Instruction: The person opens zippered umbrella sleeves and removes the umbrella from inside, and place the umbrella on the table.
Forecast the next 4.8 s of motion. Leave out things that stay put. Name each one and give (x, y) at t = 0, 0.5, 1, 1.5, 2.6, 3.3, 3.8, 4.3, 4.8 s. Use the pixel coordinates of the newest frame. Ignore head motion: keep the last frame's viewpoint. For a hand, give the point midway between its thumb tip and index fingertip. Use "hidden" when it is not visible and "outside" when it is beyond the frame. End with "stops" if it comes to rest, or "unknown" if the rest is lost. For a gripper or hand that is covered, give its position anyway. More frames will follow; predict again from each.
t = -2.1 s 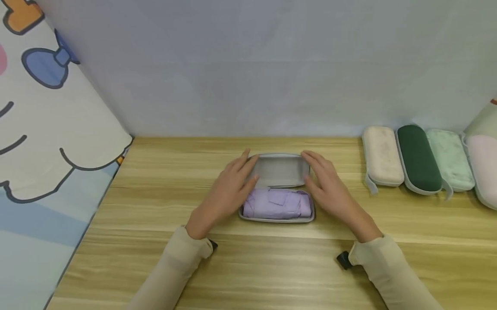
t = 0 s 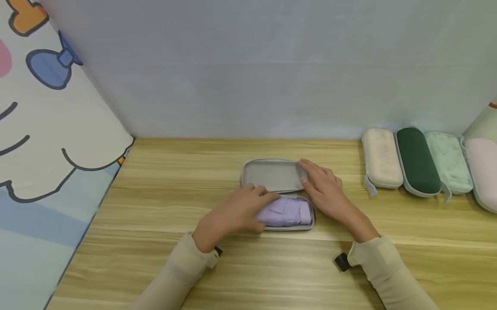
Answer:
folded purple umbrella: (277, 212) (276, 215) (267, 210) (232, 176) (131, 172) (131, 175) stops
purple zippered case with gray lining: (276, 195) (274, 197) (270, 198) (266, 198) stops
left hand: (268, 207) (265, 212) (254, 206) (218, 179) (134, 174) (131, 173) (186, 161) (230, 167) (238, 176)

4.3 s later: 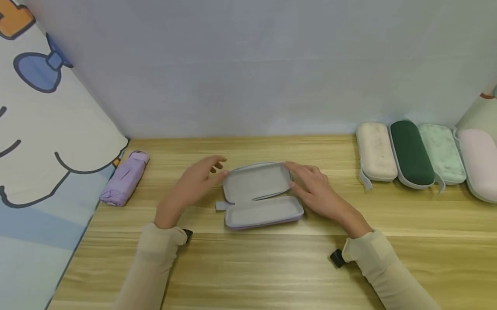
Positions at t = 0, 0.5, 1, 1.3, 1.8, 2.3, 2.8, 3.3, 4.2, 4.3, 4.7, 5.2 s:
purple zippered case with gray lining: (262, 197) (262, 199) (244, 186) (227, 181) (190, 177) (161, 174) stops
cream zippered case: (376, 152) (376, 152) (376, 152) (376, 152) (376, 152) (377, 152) (375, 153) (370, 157) (337, 166) (332, 167) (316, 173) (294, 185)
left hand: (226, 166) (234, 175) (215, 170) (197, 172) (161, 176) (134, 179) (129, 183) (135, 175) (183, 174) (187, 175) (209, 182) (235, 184)
right hand: (281, 172) (284, 171) (319, 156) (343, 151) (356, 150) (355, 151) (342, 164) (341, 166) (322, 190) (320, 192) (311, 199) (300, 212)

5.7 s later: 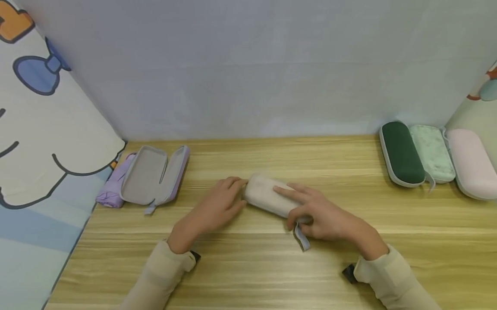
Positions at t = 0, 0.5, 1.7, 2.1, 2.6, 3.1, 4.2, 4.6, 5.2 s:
cream zippered case: (276, 198) (271, 212) (269, 206) stops
left hand: (244, 189) (253, 199) (262, 207) stops
right hand: (290, 224) (288, 231) (289, 195) (291, 204) (288, 206) (290, 207) (291, 208) (289, 210) (294, 201)

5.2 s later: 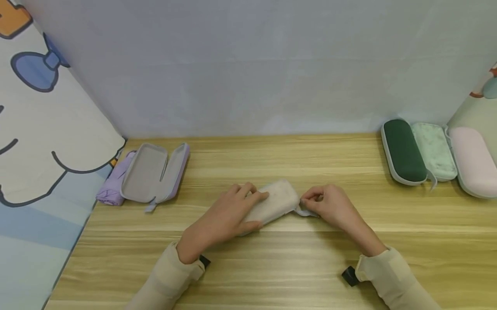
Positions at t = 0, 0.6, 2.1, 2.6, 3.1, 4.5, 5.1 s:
right hand: (295, 199) (293, 191) (282, 179) (274, 178) (276, 180) (278, 187) (271, 190)

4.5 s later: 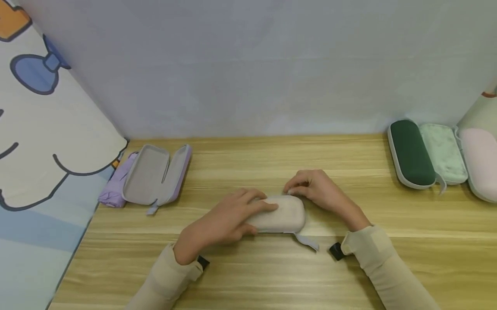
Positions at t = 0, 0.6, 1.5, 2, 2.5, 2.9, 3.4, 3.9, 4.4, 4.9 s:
cream zippered case: (269, 214) (270, 217) (259, 208) (258, 207) (259, 208) (262, 209) (267, 210) (270, 212) (274, 215) (275, 218)
left hand: (263, 215) (262, 215) (258, 195) (266, 203) (266, 205) (270, 207) (273, 211) (274, 216) (274, 228) (270, 235)
right hand: (281, 189) (274, 192) (273, 205) (272, 205) (273, 198) (277, 190) (283, 182) stops

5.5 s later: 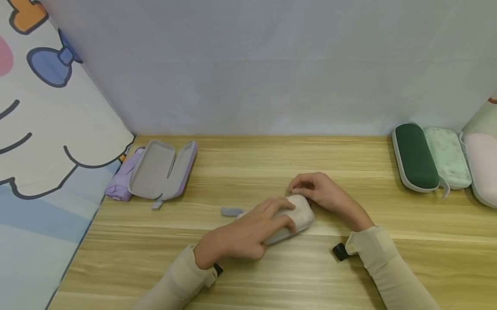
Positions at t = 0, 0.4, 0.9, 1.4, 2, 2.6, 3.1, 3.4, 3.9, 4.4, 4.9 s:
left hand: (269, 229) (268, 230) (266, 229) (267, 230) (267, 231) (266, 230) (261, 217) (255, 212) (259, 208) (252, 188) (242, 187)
right hand: (286, 189) (284, 195) (281, 195) (274, 195) (261, 194) (257, 193) (290, 199) (296, 214) (298, 212) (305, 201) (305, 196)

